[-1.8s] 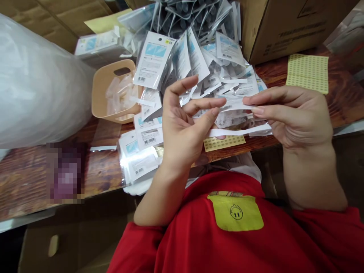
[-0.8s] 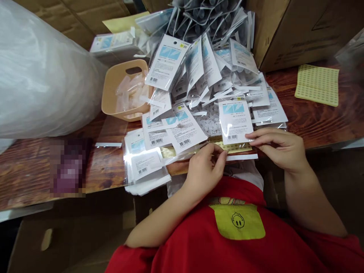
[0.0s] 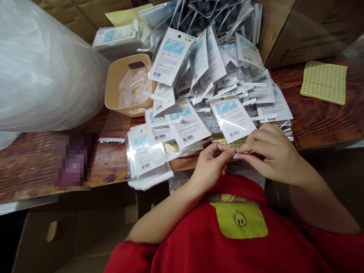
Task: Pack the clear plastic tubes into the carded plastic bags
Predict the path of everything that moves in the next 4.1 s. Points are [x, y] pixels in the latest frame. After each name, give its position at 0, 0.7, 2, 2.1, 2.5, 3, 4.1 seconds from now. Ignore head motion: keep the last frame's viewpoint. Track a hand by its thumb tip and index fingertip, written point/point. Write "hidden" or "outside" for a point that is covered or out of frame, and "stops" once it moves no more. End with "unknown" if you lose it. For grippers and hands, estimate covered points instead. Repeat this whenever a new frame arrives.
carded clear plastic bag: [233, 121] [229, 124] [235, 126] [236, 126] [233, 134] [236, 142] [238, 143]
white adhesive backing strip: [237, 155] hidden [323, 143] hidden hidden hidden [274, 167]
left hand: [240, 149]/[230, 155] [239, 149]/[220, 144] [228, 159]/[241, 151] [233, 155]/[245, 150] [224, 159]/[232, 159] [225, 167]/[226, 166] [231, 167]/[226, 173]
right hand: [241, 153]/[240, 153] [239, 153]/[242, 159] [309, 133]/[323, 136] [303, 130]/[307, 129] [255, 148]/[260, 135] [251, 169]/[251, 168] [256, 163]/[260, 167]

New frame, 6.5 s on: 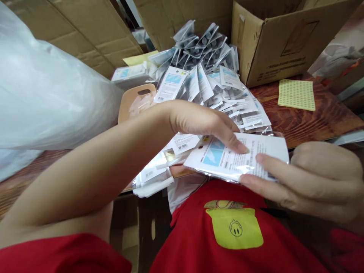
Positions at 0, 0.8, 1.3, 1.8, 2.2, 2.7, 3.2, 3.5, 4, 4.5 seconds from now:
carded clear plastic bag: [238, 156] [246, 92] [252, 42] outside hidden hidden hidden hidden hidden hidden
carded clear plastic bag: [231, 79] hidden hidden hidden hidden [243, 118] [226, 132] [228, 131] [225, 131] [222, 135]
white adhesive backing strip: hidden [286, 67] [269, 76] [261, 81] [256, 83] [256, 109] [256, 145] [239, 162] [241, 164] hidden
white adhesive backing strip: hidden hidden hidden hidden hidden [256, 161] [239, 160] hidden hidden hidden
left hand: [245, 157]/[233, 148] [241, 89]/[234, 85] [249, 45]/[245, 38] [228, 40]/[226, 34] [216, 85]/[224, 88] [217, 145]/[212, 137] [228, 151]/[222, 159] [231, 151]/[226, 159] [227, 149]/[223, 158] [219, 158]/[219, 163]
right hand: [259, 171]/[241, 178] [247, 77]/[250, 76] [257, 31]/[260, 24] outside [252, 82]/[245, 69] [259, 134]/[245, 129] [248, 142]/[235, 139] [233, 162]/[230, 162] [238, 160]/[238, 165] unknown

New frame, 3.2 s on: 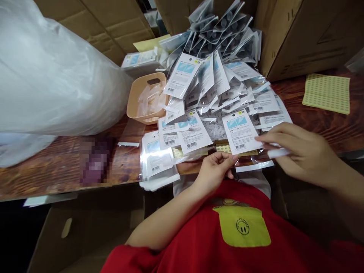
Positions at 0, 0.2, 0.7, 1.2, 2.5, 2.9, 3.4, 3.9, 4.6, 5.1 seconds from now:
carded clear plastic bag: [242, 133] [243, 131] [240, 131] [236, 134] [241, 152] [241, 151] [240, 150] [237, 146] [243, 166] [248, 164]
white adhesive backing strip: [279, 152] [253, 167] [257, 171] hidden hidden hidden hidden hidden hidden hidden
white adhesive backing strip: [255, 166] hidden hidden hidden [271, 176] [272, 175] [272, 174] [272, 163] [282, 169] [287, 145]
left hand: [244, 155]/[234, 162] [246, 156]/[238, 162] [242, 153]/[235, 160] [231, 161]/[230, 165] [236, 180]/[232, 183] [232, 174]/[228, 179] [232, 174]/[227, 180] [234, 171]/[225, 178] [243, 172]/[233, 165] [248, 164]/[236, 159]
right hand: [267, 147]/[253, 142] [246, 167]/[243, 166] [254, 166]/[253, 171] unknown

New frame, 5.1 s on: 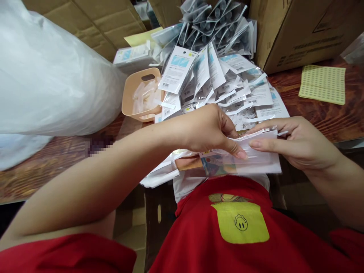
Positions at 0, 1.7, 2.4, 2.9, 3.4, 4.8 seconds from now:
carded clear plastic bag: [245, 155] [242, 166] [242, 158] hidden hidden hidden
carded clear plastic bag: [185, 111] [185, 111] [185, 111] [185, 111] [185, 111] [232, 128]
white adhesive backing strip: [283, 133] hidden hidden hidden [267, 67] hidden
left hand: [245, 155]/[233, 151] [249, 162]/[256, 162] [242, 162]/[237, 156] [237, 103]/[214, 42] [160, 141]/[174, 142] [230, 154]/[217, 140]
right hand: [247, 146]/[243, 139] [280, 200]/[260, 162] [278, 133]/[264, 129] unknown

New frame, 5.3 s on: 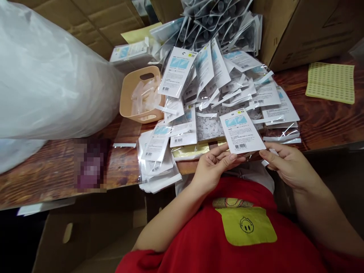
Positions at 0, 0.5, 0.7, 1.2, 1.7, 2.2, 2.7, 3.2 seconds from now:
white adhesive backing strip: hidden hidden hidden [282, 158] [256, 170] [264, 170] [334, 137] [279, 160]
white adhesive backing strip: [253, 167] [247, 167] [245, 166] [251, 164] [250, 166] [249, 167] [297, 153] [275, 142]
left hand: [241, 155]/[237, 145] [239, 153]/[232, 154] [238, 150]/[232, 156] [241, 156]/[236, 160] [241, 157]/[242, 160] [237, 155]/[237, 158] [236, 157]/[234, 162] [228, 159]/[233, 157]
right hand: [258, 152]/[250, 149] [256, 150]/[254, 159] [255, 150]/[257, 163] [260, 152]/[266, 152] [246, 164]/[244, 164] [248, 172]/[258, 174] [320, 136]/[323, 148] [264, 151]/[254, 148]

